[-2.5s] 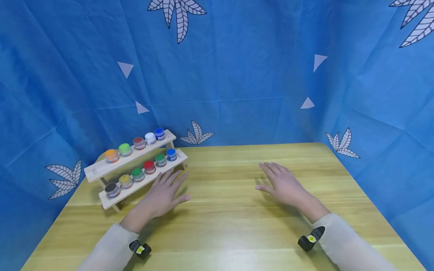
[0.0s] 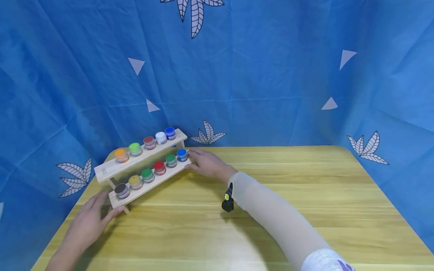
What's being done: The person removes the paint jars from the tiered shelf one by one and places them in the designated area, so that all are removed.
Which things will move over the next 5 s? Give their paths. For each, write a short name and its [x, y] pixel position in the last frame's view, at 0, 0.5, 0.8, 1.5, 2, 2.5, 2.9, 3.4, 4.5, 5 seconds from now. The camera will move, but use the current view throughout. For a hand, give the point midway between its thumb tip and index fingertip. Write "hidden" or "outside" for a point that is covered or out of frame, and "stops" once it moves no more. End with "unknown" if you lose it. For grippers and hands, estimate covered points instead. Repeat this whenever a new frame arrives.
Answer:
two-tier wooden shelf: [144, 166] [144, 167] [147, 169] [155, 170] [163, 171] [174, 173] [180, 174] [186, 177] stops
dark blue paint jar: [171, 133] [171, 133] [174, 135] [184, 139] [193, 142] [205, 147] [213, 151] [221, 156] stops
white paint jar: [161, 138] [161, 138] [165, 139] [173, 142] [182, 145] [194, 148] [202, 152] [208, 156] stops
reddish-brown paint jar: [149, 142] [150, 142] [153, 144] [161, 145] [170, 148] [180, 150] [188, 152] [195, 156] stops
light green paint jar: [136, 149] [136, 149] [139, 150] [146, 150] [156, 151] [165, 153] [173, 154] [180, 156] stops
left hand: [117, 198] [121, 198] [122, 199] [127, 198] [132, 196] [140, 194] [145, 192] [150, 193] [158, 164] [162, 167]
right hand: [188, 159] [190, 162] [192, 164] [200, 170] [208, 176] [218, 182] [224, 188] [231, 197] stops

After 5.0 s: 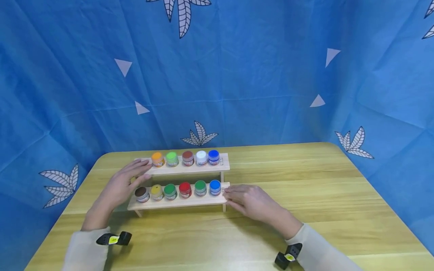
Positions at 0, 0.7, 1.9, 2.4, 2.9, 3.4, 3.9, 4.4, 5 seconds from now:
dark blue paint jar: [214, 157] [214, 157] [213, 157] [215, 157] [231, 149] [240, 152] [241, 160] [239, 163] [239, 163]
right hand: [226, 199] [228, 182] [212, 154] [213, 153] [229, 147] [238, 150] [240, 156] [238, 159] [238, 152]

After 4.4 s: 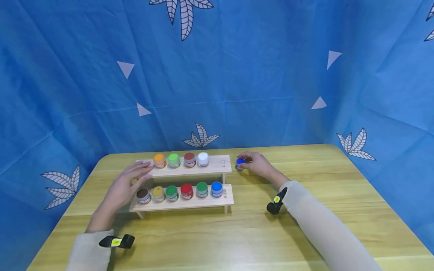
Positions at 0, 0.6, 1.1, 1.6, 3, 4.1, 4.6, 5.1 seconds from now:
white paint jar: [203, 160] [203, 160] [203, 160] [203, 160] [203, 159] [217, 157] [229, 154] [240, 152]
right hand: [239, 160] [239, 154] [228, 150] [215, 152] [201, 158] [215, 155] [226, 152] [237, 150]

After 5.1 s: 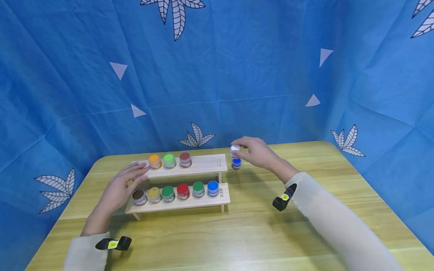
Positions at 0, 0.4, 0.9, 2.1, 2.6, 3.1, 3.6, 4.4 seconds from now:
white paint jar: [235, 151] [241, 153] [246, 157] [246, 163] stops
right hand: [233, 149] [239, 151] [244, 154] [244, 160] [243, 155] [233, 152] [215, 153] [191, 155]

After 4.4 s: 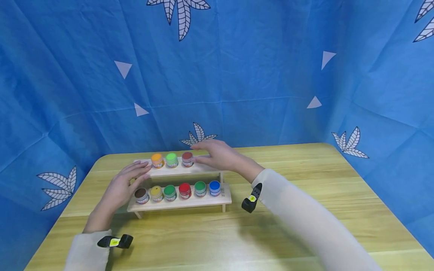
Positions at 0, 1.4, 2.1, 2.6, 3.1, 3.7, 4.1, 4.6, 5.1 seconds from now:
reddish-brown paint jar: [188, 159] [198, 154] [214, 151] [231, 151] [246, 151] [257, 155] [260, 159] [260, 162] [259, 163]
right hand: [194, 154] [195, 157] [211, 150] [228, 150] [244, 150] [256, 154] [258, 157] [257, 161] [256, 162]

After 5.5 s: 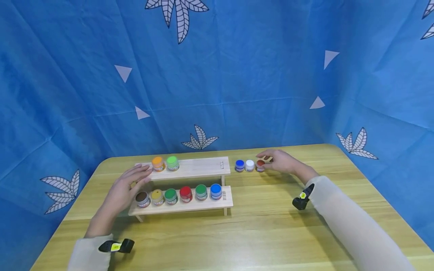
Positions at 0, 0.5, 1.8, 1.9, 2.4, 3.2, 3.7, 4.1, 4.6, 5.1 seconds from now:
light green paint jar: [173, 163] [173, 163] [173, 163] [173, 163] [173, 163] [172, 162] [172, 162] [178, 161] [189, 158] [199, 156]
right hand: [259, 161] [255, 156] [206, 157] [201, 158] [181, 158] [169, 159] [170, 161] [174, 160] [185, 157] [196, 155]

